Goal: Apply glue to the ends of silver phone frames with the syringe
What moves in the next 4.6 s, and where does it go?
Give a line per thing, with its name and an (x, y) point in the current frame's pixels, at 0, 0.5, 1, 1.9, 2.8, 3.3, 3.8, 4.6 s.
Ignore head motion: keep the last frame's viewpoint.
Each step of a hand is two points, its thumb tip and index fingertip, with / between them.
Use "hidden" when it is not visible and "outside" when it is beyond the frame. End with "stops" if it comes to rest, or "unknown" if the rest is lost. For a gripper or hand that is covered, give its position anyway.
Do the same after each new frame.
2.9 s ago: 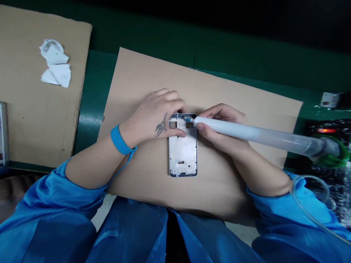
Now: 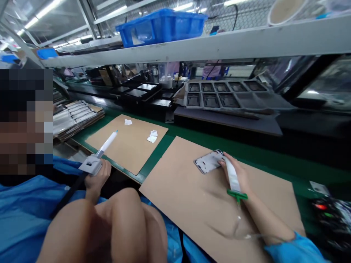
white glue syringe with green cap: (233, 176) (237, 172) (234, 168) (226, 167) (233, 166) (236, 173) (251, 162) (232, 172)
silver phone frame: (210, 161) (233, 154) (248, 149) (269, 150) stops
silver phone frame: hidden hidden hidden hidden (202, 141) (212, 168) (204, 176) (202, 180)
right hand: (223, 162)/(225, 154) (230, 158)/(230, 150) (234, 156)/(230, 148) (220, 158)/(223, 147) (224, 155)/(228, 145) (223, 162)/(227, 150) (234, 150)/(230, 147) (206, 164)/(209, 163)

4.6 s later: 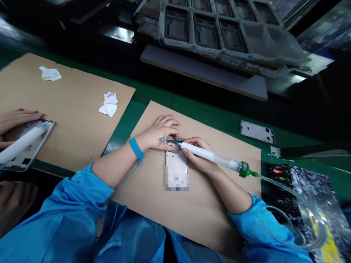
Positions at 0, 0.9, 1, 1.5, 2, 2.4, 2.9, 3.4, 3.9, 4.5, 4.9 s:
white glue syringe with green cap: (213, 157) (227, 150) (228, 155) (228, 159) (216, 161) (216, 160) (215, 160) (217, 161) (218, 161) (220, 159) (221, 159)
silver phone frame: (177, 166) (175, 174) (176, 172) (177, 166) stops
left hand: (176, 153)/(175, 140) (177, 161)/(175, 136) (180, 160)/(174, 139) (181, 156)/(175, 143) (180, 155)/(175, 144) (181, 156)/(176, 144) (180, 157)/(175, 144) (180, 155)/(175, 144) (180, 156)/(175, 144) stops
right hand: (183, 148)/(185, 144) (202, 144)/(198, 143) (202, 147)/(198, 145) (194, 150)/(195, 147) (185, 150)/(189, 146) (184, 149)/(189, 146) (184, 150)/(188, 146) (184, 150)/(189, 147) stops

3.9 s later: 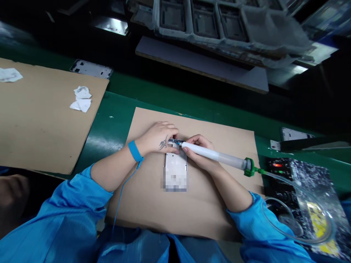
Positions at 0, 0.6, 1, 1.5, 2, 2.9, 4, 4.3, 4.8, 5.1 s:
white glue syringe with green cap: (217, 156) (219, 155) (220, 155) (222, 154) (223, 154) (219, 154) (222, 153) (222, 153) (215, 163) (224, 160)
silver phone frame: (176, 165) (176, 165) (176, 164) (177, 165) (177, 164) (177, 164) (178, 164) (178, 164) (179, 157) (187, 157)
left hand: (179, 153)/(174, 141) (179, 152)/(174, 141) (181, 154)/(174, 140) (181, 154)/(174, 140) (180, 154)/(175, 141) (180, 154)/(175, 141) (183, 155)/(175, 140) (183, 155)/(175, 140) (171, 123)/(170, 119) (171, 123)/(170, 118)
right hand: (182, 147)/(188, 144) (182, 147)/(188, 144) (183, 146)/(189, 144) (185, 146)/(191, 145) (185, 145)/(192, 144) (184, 145)/(190, 142) (186, 144)/(192, 143) (187, 144)/(193, 144) (187, 152)/(186, 141) (197, 149)/(191, 136)

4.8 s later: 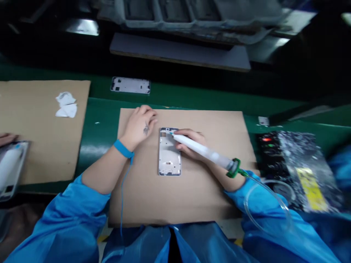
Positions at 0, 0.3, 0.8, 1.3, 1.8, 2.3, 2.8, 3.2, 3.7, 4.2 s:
white glue syringe with green cap: (205, 152) (212, 147) (199, 143) (216, 100) (177, 118) (208, 111) (200, 125) (219, 138) (211, 141) (208, 140)
silver phone frame: (169, 152) (175, 152) (173, 144) (217, 94) (245, 97) stops
silver phone frame: (131, 85) (131, 85) (131, 85) (131, 85) (153, 82) (160, 97) (180, 147) (171, 152) stops
left hand: (158, 120)/(158, 117) (158, 120)/(157, 115) (149, 123)/(154, 117) (148, 120)/(150, 118) (154, 94)/(144, 76) (150, 111)/(148, 74) (171, 131)/(163, 116) (169, 142)/(165, 129) (175, 148)/(169, 133) (175, 148)/(169, 133)
right hand: (176, 146)/(175, 136) (184, 142)/(179, 129) (177, 132)/(177, 117) (214, 88)/(226, 83) (169, 108)/(173, 91) (209, 90)/(200, 87) (185, 114)/(183, 102) (191, 130)/(188, 127) (177, 137)/(181, 133) (175, 137)/(180, 132)

